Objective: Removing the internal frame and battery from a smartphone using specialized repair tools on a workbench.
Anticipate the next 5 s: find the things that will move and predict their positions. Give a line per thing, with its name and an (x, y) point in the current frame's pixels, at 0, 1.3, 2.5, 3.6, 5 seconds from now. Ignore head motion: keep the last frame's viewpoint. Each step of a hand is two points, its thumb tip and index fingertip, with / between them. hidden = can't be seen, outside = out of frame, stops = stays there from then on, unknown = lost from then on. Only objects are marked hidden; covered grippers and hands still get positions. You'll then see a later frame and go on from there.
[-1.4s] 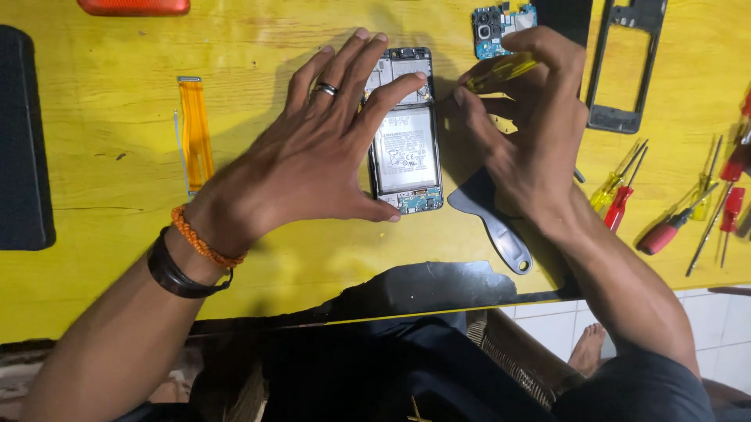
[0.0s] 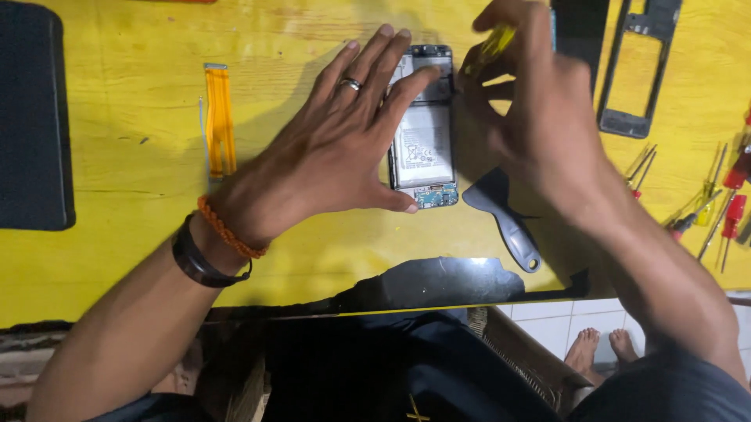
silver phone battery: (422, 147) (422, 147) (482, 157) (488, 142) (510, 117)
yellow-handled screwdriver: (487, 53) (488, 35) (547, 52) (547, 140) (596, 147)
left hand: (411, 213)/(434, 69) (409, 218)/(438, 68) (467, 146)/(472, 141) (473, 213)/(481, 88) (460, 131)/(474, 84)
right hand: (465, 75)/(493, 10) (465, 75)/(469, 24) (513, 90)/(542, 16) (532, 161)/(523, 107) (553, 110)/(549, 111)

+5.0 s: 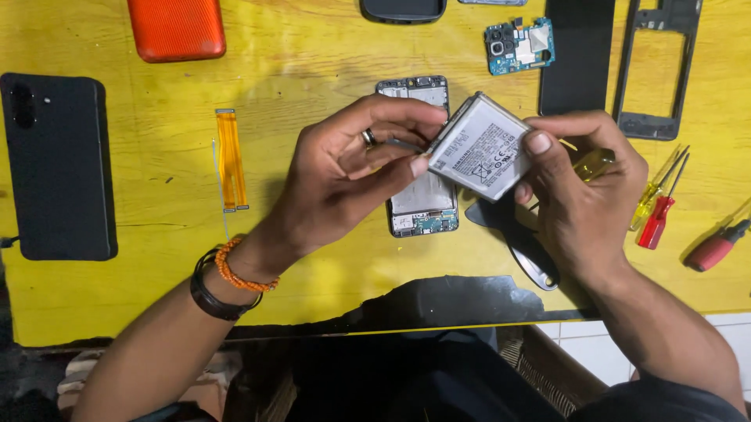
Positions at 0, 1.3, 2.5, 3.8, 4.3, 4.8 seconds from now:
silver phone battery: (482, 147) (480, 154) (478, 170) (660, 62) (739, 46) (682, 68)
yellow-handled screwdriver: (587, 168) (555, 181) (543, 189) hidden hidden hidden
left hand: (425, 166)/(437, 120) (419, 150)/(423, 146) (426, 159)/(427, 152) (394, 123)/(410, 111) (387, 111)/(399, 108) (380, 103)/(391, 102)
right hand: (536, 133)/(536, 132) (492, 170)/(501, 148) (479, 177)/(497, 158) (665, 82)/(676, 84) outside (699, 80)/(713, 72)

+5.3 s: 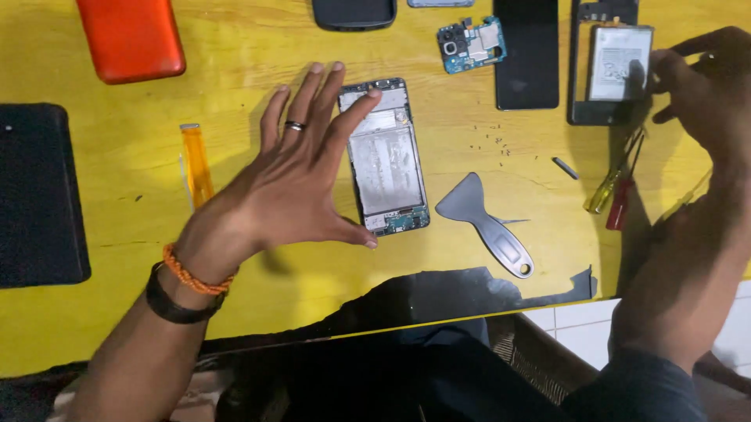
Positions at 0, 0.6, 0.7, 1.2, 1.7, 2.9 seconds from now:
yellow-handled screwdriver: hidden (641, 94) (642, 96) (548, 147) (554, 150) (498, 183)
small blue charging board: (406, 219) (406, 219) (406, 219) (406, 219) (406, 219) (446, 201)
left hand: (373, 248)/(374, 93) (372, 243)/(383, 104) (373, 241)/(382, 103) (392, 252)/(406, 142) (402, 231)/(385, 201) (412, 189)/(418, 198)
right hand: (655, 54)/(667, 59) (669, 54)/(641, 47) (666, 78)/(647, 77) (582, 132)/(551, 132) (585, 137)/(550, 136) (471, 202)/(469, 189)

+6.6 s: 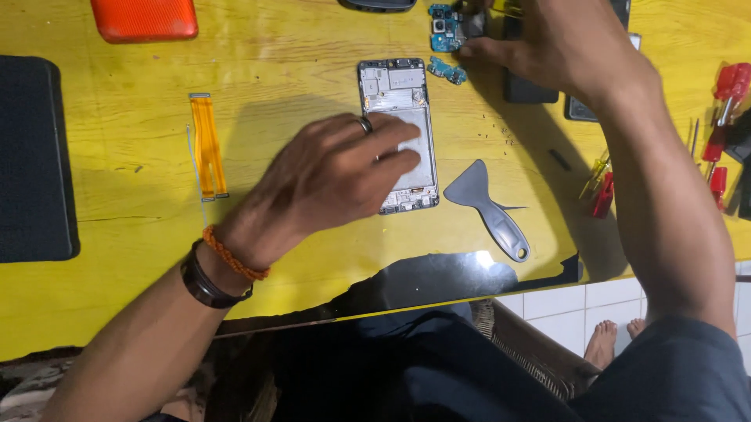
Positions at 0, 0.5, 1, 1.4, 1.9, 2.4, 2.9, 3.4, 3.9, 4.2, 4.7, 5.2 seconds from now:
silver phone chassis: (399, 135) (399, 135) (403, 144) (427, 130) (436, 110) (431, 115) (432, 117) (424, 123) (437, 134) (451, 104) (445, 86) (450, 89)
yellow-handled screwdriver: hidden (486, 70) (471, 142) (488, 128) (514, 127) (515, 122) (505, 124) (496, 130) (510, 119) (521, 116) hidden hidden
small round vibration motor: (418, 96) (418, 96) (420, 104) (461, 99) (472, 85) (469, 88) (468, 91) (461, 100) (478, 109) (494, 101) stops
left hand: (379, 142)/(385, 166) (389, 135)/(391, 71) (385, 121)/(391, 77) (416, 113)/(397, 36) (410, 118)/(407, 76) (404, 104)/(413, 89) (409, 120)/(409, 84) (423, 130)/(429, 83) (433, 142)/(431, 67) (446, 171)/(423, 53) (416, 149)/(419, 52) (419, 143)/(427, 46)

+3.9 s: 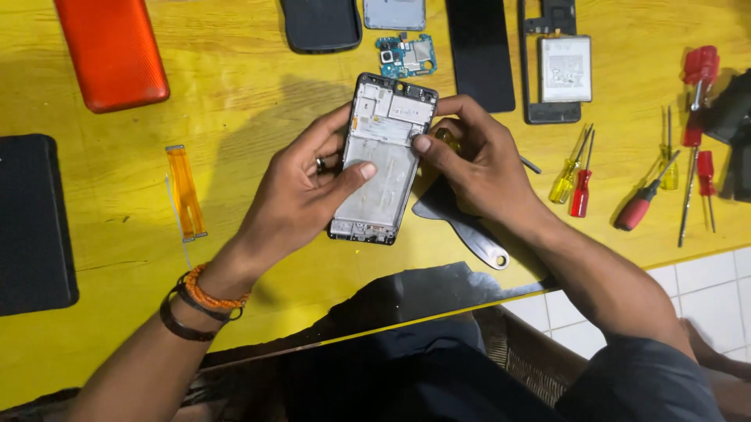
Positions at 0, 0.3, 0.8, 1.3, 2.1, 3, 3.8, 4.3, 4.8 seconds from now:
silver phone chassis: (383, 159) (392, 131) (386, 116) (391, 117) (390, 164) (371, 192) stops
yellow-handled screwdriver: (446, 138) (456, 134) hidden hidden hidden (533, 123) (434, 117) (425, 93) (427, 89)
small round vibration motor: (417, 132) (431, 124) (430, 120) (431, 124) (428, 147) (387, 159) stops
left hand: (371, 169)/(364, 102) (393, 193)/(353, 91) (371, 175)/(346, 91) (374, 169)/(351, 85) (361, 161)/(352, 96) (349, 170)/(341, 109) (370, 177)/(365, 134) (367, 179)/(364, 138) (366, 177)/(365, 143)
right hand: (419, 142)/(422, 123) (435, 134)/(450, 122) (458, 114)/(457, 111) (471, 95)/(470, 94) (441, 111)/(439, 107) (573, 90)/(531, 98) (435, 110)/(437, 108) (412, 95)/(420, 98) (409, 90)/(416, 97)

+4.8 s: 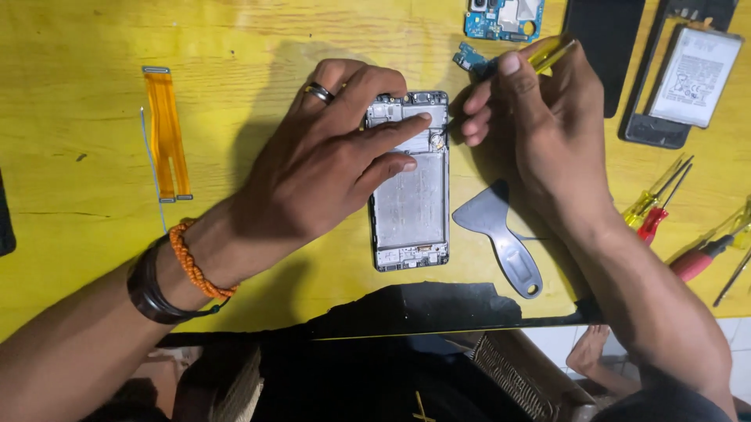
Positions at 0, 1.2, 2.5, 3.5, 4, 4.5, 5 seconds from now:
yellow-handled screwdriver: (530, 64) (528, 61) (632, 80) (621, 75) (664, 61) (646, 82) (626, 105)
small round vibration motor: (438, 141) (438, 141) (561, 105) (540, 87) (529, 77) stops
left hand: (409, 163)/(419, 118) (412, 162)/(425, 122) (412, 151)/(411, 111) (382, 143)/(410, 99) (389, 157)/(412, 99) (372, 249)/(420, 113) (384, 292)/(441, 132)
right hand: (506, 59)/(507, 70) (497, 56)/(491, 73) (563, 106)/(577, 97) (577, 80)/(578, 77) (632, 46)/(631, 71) (741, 119)/(685, 127) (630, 118)/(630, 95)

